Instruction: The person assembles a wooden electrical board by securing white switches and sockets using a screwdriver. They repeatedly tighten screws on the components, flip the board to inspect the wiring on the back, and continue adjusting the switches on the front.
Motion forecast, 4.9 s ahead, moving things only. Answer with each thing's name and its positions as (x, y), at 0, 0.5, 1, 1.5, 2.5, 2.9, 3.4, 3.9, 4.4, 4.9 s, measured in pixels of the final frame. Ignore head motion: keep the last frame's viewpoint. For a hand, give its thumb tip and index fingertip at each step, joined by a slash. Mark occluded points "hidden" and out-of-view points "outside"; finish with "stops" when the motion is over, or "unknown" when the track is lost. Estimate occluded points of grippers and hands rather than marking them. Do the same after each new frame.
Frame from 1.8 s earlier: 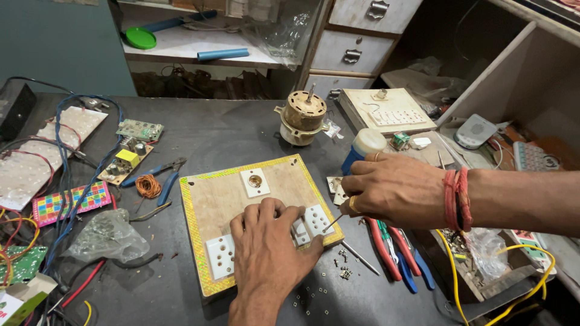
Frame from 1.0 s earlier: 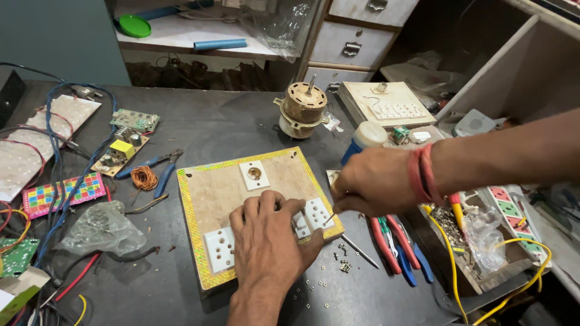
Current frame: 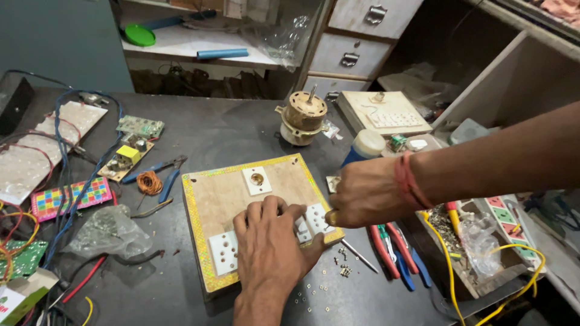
red-handled screwdriver: (328, 227) (328, 226) (325, 226) (327, 228) (328, 190) (328, 194) (321, 195) stops
right hand: (350, 218)/(348, 208) (353, 222)/(355, 215) (330, 220)/(349, 218) (332, 226)/(347, 219) (343, 193)/(339, 185) (341, 191)/(349, 183) stops

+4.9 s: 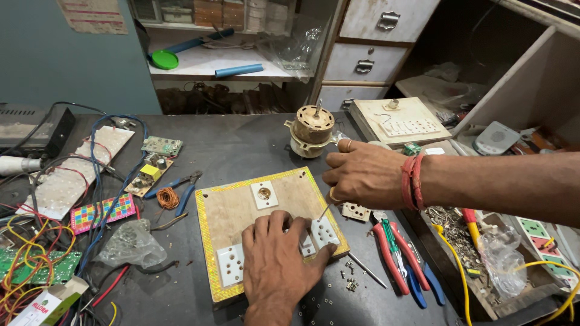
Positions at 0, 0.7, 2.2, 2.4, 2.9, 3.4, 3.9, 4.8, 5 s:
red-handled screwdriver: (324, 211) (322, 212) (330, 243) (326, 244) (315, 248) (313, 250) (307, 246) hidden hidden
left hand: (332, 250)/(307, 222) (332, 249)/(306, 220) (298, 262)/(293, 229) (300, 262)/(293, 228) (300, 263)/(293, 228) (301, 259)/(294, 228) (297, 261)/(291, 229) (290, 261)/(287, 226) (285, 262)/(282, 212)
right hand: (343, 200)/(350, 197) (339, 203)/(345, 197) (350, 248)/(348, 243) (349, 248)/(339, 242) (349, 240)/(349, 238) (339, 238)/(320, 241) (319, 237)/(328, 226) (316, 242)/(320, 236) (324, 246)/(319, 239)

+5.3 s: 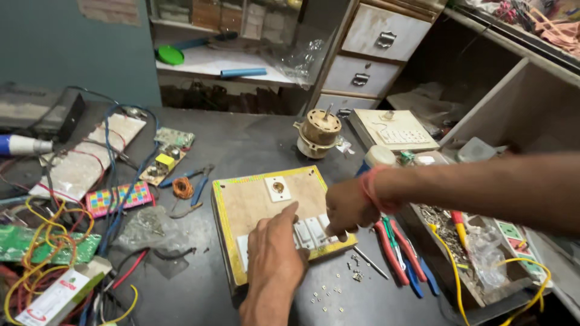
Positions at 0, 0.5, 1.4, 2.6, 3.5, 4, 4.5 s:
wooden switchboard with yellow trim: (284, 221) (285, 220) (283, 222) (282, 220) (280, 217) (294, 214) (314, 202)
red-handled screwdriver: hidden (321, 230) (314, 231) (311, 238) hidden hidden (376, 279)
left hand: (303, 249)/(296, 200) (298, 253)/(292, 201) (301, 255)/(288, 202) (298, 249)/(291, 202) (296, 246)/(288, 196) (298, 266)/(282, 201) (310, 257)/(284, 214)
right hand: (331, 236)/(347, 242) (336, 230)/(346, 225) (334, 220)/(340, 220) (324, 235)/(323, 228) (330, 229)/(332, 223) (334, 233)/(352, 237) (369, 286)/(368, 272)

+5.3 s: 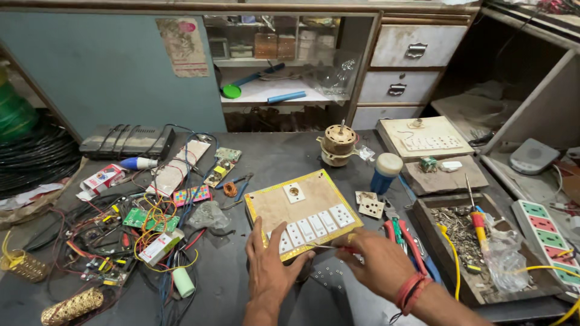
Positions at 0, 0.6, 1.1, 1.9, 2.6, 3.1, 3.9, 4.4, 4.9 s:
wooden switchboard with yellow trim: (301, 214) (297, 214) (296, 216) (293, 217) (292, 217) (286, 213) stops
red-handled screwdriver: (337, 248) (314, 237) (309, 238) (298, 244) (298, 241) hidden hidden hidden hidden
left hand: (311, 257)/(284, 222) (310, 253)/(283, 227) (308, 254)/(282, 227) (308, 254)/(281, 226) (307, 252)/(280, 225) stops
right hand: (340, 258)/(334, 245) (330, 240)/(328, 238) (328, 240)/(319, 235) (309, 240)/(314, 236) (299, 236)/(303, 230) (313, 238)/(313, 235) (316, 238)/(315, 236) (319, 239)/(319, 238) (299, 244)/(312, 245)

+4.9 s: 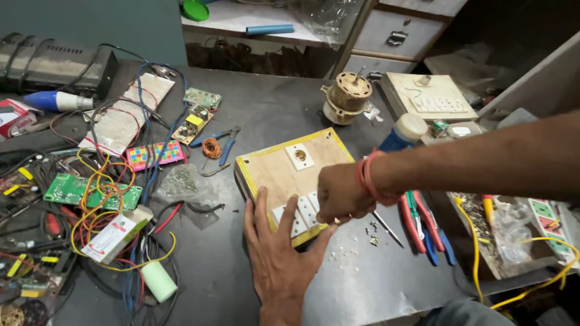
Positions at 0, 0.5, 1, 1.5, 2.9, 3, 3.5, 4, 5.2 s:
left hand: (331, 233)/(295, 200) (321, 227)/(316, 217) (320, 226)/(306, 216) (320, 226)/(308, 216) (318, 222)/(308, 222) (317, 224)/(306, 217) (317, 218)/(306, 220) (317, 221)/(308, 222) (320, 220)/(312, 217)
right hand: (324, 223)/(340, 225) (320, 220)/(335, 212) (351, 209)/(341, 209) (351, 211)/(346, 206) (344, 220)/(338, 215) (350, 219)/(348, 212) (325, 216)/(332, 209) (321, 214)/(331, 204) (326, 211)/(336, 209)

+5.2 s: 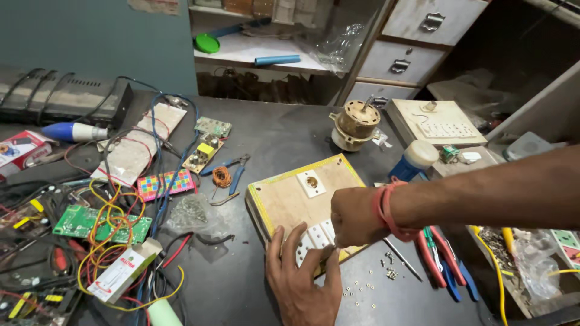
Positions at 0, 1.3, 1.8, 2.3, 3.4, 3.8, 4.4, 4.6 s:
wooden switchboard with yellow trim: (318, 213) (313, 220) (325, 218) (322, 220) (317, 219) (314, 219) (305, 219) (309, 220)
left hand: (334, 257)/(325, 255) (340, 265)/(291, 232) (345, 265)/(289, 237) (349, 265)/(284, 240) (337, 267)/(282, 241) (341, 264)/(281, 239) (338, 257)/(275, 239) (336, 261)/(279, 239)
right hand: (341, 249)/(351, 246) (342, 255)/(350, 257) (353, 271)/(345, 257) (346, 266)/(345, 255) (351, 260)/(343, 253) (349, 252)/(344, 245) (317, 253)/(336, 256) (341, 256)/(341, 247)

